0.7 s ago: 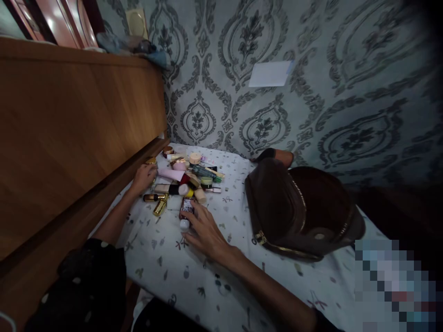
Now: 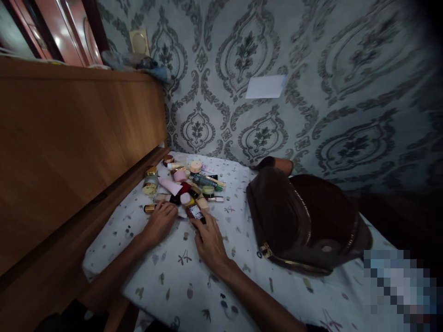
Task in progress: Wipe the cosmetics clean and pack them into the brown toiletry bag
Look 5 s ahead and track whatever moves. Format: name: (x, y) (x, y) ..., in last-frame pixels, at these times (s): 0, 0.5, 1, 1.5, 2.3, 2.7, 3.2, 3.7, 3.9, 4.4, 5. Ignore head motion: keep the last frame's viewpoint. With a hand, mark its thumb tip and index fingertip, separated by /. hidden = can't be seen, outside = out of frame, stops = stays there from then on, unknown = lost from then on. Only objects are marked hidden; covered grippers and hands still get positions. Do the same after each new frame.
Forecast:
red jar with gold lid: (167, 160) (167, 160) (167, 160) (167, 160) hidden hidden (199, 169) (224, 239) stops
white wipe: (179, 212) (156, 200) (154, 183) (154, 185) (166, 167) (168, 155) (194, 170) (216, 240) (210, 233) (215, 240) (220, 249)
dark red bottle with white cap and label: (196, 214) (194, 217) (197, 216) (196, 215) (199, 215) (200, 215) (198, 219) (194, 225) stops
left hand: (176, 213)/(179, 217) (142, 185)/(145, 189) (156, 184)/(151, 175) (155, 185)/(154, 178) (177, 156)/(172, 156) (177, 155)/(169, 155) (208, 169)/(201, 160) (225, 244)/(225, 225) (203, 236)/(207, 228) (239, 251)/(246, 236) (223, 238)/(210, 241)
right hand: (202, 232)/(190, 219) (200, 230)/(192, 215) (202, 232)/(194, 216) (202, 231)/(195, 218) (204, 230)/(198, 218) (202, 232)/(197, 217) (200, 227)/(203, 214) (222, 247)/(226, 228) (217, 250)/(233, 219) (228, 246)/(224, 232) (224, 253)/(227, 238)

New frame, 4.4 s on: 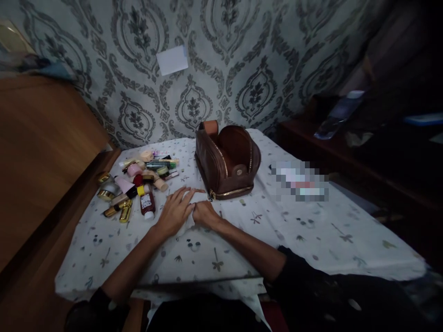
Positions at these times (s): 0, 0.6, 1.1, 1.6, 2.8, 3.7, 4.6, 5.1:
red jar with gold lid: (185, 206) (187, 205) (181, 203) (185, 207) (183, 201) (179, 206) (183, 197) (179, 208)
white wipe: (176, 207) (182, 211) (170, 214) (183, 205) (173, 201) (163, 202) (162, 205) (164, 201)
left hand: (191, 204)/(194, 192) (177, 201)/(173, 210) (171, 219)/(167, 218) (185, 206)/(183, 192) (184, 206)/(175, 190) (164, 192)/(164, 200) (159, 197)/(163, 196) (165, 200)/(162, 194)
right hand: (187, 206)/(181, 198) (185, 212)/(185, 200) (179, 216)/(184, 199) (182, 216)/(184, 205) (183, 211)/(183, 183) (178, 217)/(176, 197) (180, 203)/(183, 190) (174, 220)/(174, 200)

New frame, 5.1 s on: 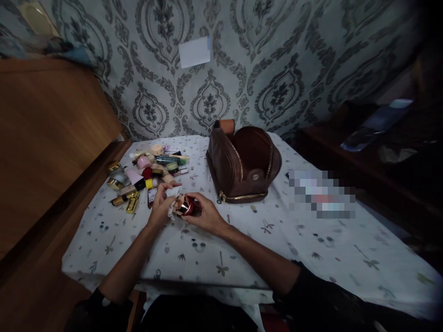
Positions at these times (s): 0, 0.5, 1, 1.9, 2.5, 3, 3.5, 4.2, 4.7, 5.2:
red jar with gold lid: (188, 206) (189, 198) (187, 205) (192, 203) (192, 199) (191, 198) (185, 214) (189, 203) (191, 208) (194, 204)
white wipe: (173, 196) (177, 195) (175, 201) (180, 201) (182, 199) (175, 198) (174, 196) (178, 201) (181, 204) (185, 203)
left hand: (174, 196)/(171, 190) (177, 193)/(180, 187) (173, 195)/(185, 193) (169, 208)/(186, 203) (171, 209)/(186, 206) (168, 206)/(178, 205) (166, 202)/(175, 202) (165, 211)/(178, 210) (170, 210)/(184, 199) (186, 210)/(189, 196)
right hand: (181, 217)/(184, 196) (187, 209)/(189, 188) (187, 215)/(185, 188) (186, 213)/(185, 192) (188, 206)/(189, 193) (196, 197)/(189, 196) (194, 213)/(182, 207) (192, 203)/(188, 193) (193, 205)/(188, 193) (192, 200)/(189, 189)

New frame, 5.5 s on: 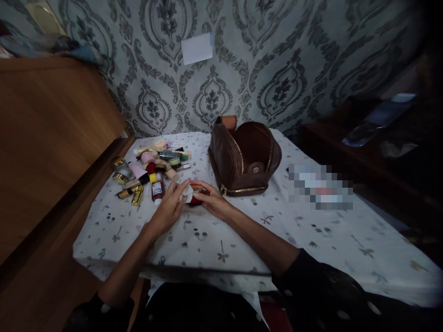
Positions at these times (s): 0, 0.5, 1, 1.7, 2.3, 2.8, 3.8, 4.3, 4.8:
red jar with gold lid: (196, 196) (193, 194) (195, 191) (196, 196) (198, 195) (196, 195) (193, 200) (190, 204) (189, 202)
white wipe: (187, 193) (180, 192) (186, 201) (179, 195) (187, 201) (178, 199) (177, 205) (181, 202) (178, 200)
left hand: (186, 196)/(192, 183) (181, 190)/(183, 187) (186, 200)/(191, 196) (181, 193)/(184, 190) (186, 201)/(193, 194) (181, 199)/(184, 194) (177, 204)/(181, 200) (180, 201)/(186, 195) (178, 199)/(182, 194)
right hand: (194, 194)/(191, 182) (196, 188)/(191, 186) (199, 184)/(196, 188) (198, 185)/(189, 188) (195, 186)/(189, 182) (196, 187)/(188, 188) (192, 191)/(185, 188) (187, 197)/(182, 189) (190, 201)/(184, 190)

